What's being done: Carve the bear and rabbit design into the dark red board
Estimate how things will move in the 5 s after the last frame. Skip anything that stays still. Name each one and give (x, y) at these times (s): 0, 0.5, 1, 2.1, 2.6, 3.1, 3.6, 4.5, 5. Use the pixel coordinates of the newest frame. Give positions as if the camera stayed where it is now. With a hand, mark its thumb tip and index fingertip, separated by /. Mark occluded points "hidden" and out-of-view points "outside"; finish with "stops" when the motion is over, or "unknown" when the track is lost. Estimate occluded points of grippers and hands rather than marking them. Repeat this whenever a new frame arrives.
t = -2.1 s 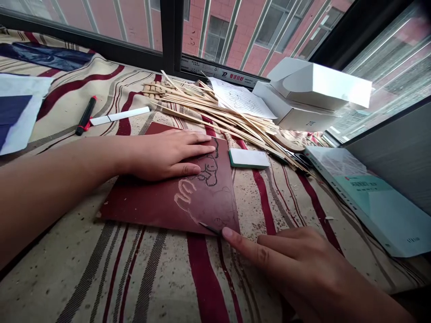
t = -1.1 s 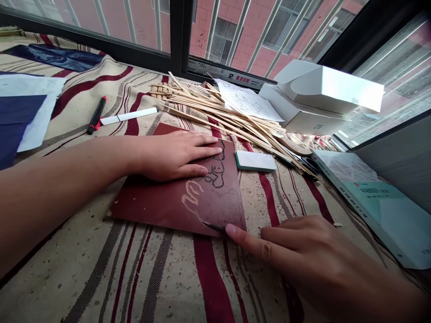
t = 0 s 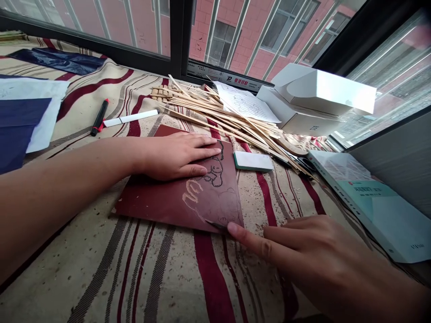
thin metal carving knife: (222, 227) (224, 226) (239, 226) (219, 226) (214, 226) (213, 225) (215, 228) (212, 226) (213, 224)
right hand: (276, 246)/(226, 225) (278, 237)/(226, 223) (279, 234)/(235, 209) (281, 249)/(225, 229) (290, 259)/(226, 228) (278, 262)/(223, 227) (272, 261)/(222, 230) (263, 271)/(221, 229) (270, 268)/(220, 228)

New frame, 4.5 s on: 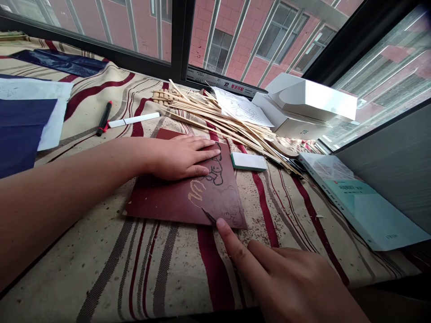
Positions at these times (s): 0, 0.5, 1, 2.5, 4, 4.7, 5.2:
thin metal carving knife: (213, 221) (215, 219) (214, 220) (213, 222) (256, 180) (251, 172) (232, 215)
white and green sharpening stone: (249, 162) (249, 162) (249, 162) (249, 162) (261, 182) (264, 170) (260, 179)
right hand: (260, 260)/(223, 223) (266, 257)/(222, 222) (270, 256)/(222, 222) (257, 264)/(221, 227) (255, 185)/(233, 184) (264, 175)/(246, 168) (268, 217)/(236, 210)

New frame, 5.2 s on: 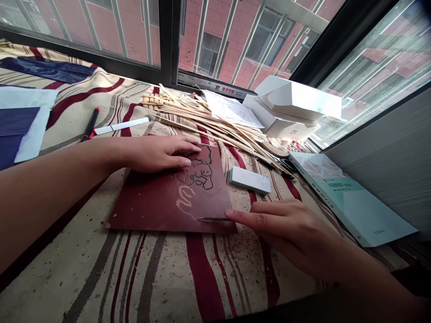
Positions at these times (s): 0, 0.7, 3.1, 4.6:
thin metal carving knife: (221, 219) (217, 227) hidden (221, 230)
left hand: (191, 162)/(199, 152) (190, 167)/(202, 153) (200, 185)/(205, 151) (198, 184)/(203, 151)
right hand: (257, 220)/(225, 214) (261, 236)/(226, 225) unknown

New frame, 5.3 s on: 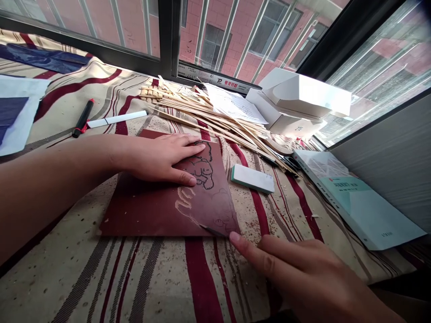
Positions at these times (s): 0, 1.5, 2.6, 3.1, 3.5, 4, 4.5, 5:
thin metal carving knife: (222, 235) (210, 233) (215, 229) (216, 233) (212, 234) (208, 230) (211, 232) (222, 236)
right hand: (274, 257)/(228, 235) (258, 272)/(220, 238) (266, 251)/(227, 228) (267, 259)/(226, 232) (264, 273)/(222, 237) (262, 271)/(222, 237) (264, 271)/(225, 238) (264, 260)/(227, 232)

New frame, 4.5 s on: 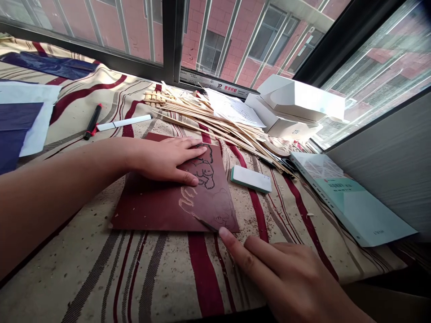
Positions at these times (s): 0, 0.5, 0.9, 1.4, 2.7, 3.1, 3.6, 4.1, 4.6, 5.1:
thin metal carving knife: (213, 229) (223, 232) (227, 226) (272, 172) (230, 225) (231, 229) (227, 235) stops
white and green sharpening stone: (251, 179) (251, 179) (251, 179) (259, 174) (255, 182) stops
right hand: (263, 264)/(227, 234) (263, 254)/(229, 228) (270, 228)/(238, 216) (248, 184)/(239, 163) (268, 234)/(236, 220) (276, 239)/(239, 231) (272, 259)/(236, 237) (269, 270)/(235, 240) (271, 269)/(234, 240) (275, 271)/(237, 242)

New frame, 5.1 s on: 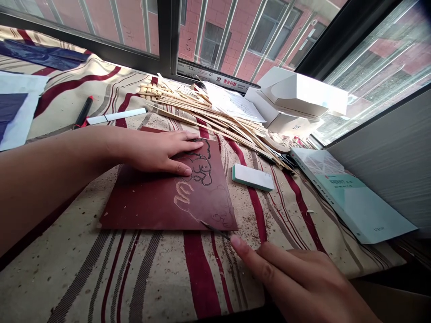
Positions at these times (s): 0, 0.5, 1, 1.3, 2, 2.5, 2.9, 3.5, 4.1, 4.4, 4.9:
thin metal carving knife: (223, 233) (226, 236) (223, 231) (219, 229) (212, 231) (214, 234) (206, 225) (207, 226) (227, 231) stops
right hand: (273, 268)/(234, 239) (275, 268)/(235, 239) (270, 260)/(230, 233) (266, 254)/(225, 228) (258, 270)/(222, 237) (252, 267)/(218, 238) (255, 265)/(219, 232) (259, 262)/(220, 232) (278, 251)/(238, 234) (280, 261)/(237, 234) (274, 263)/(234, 235)

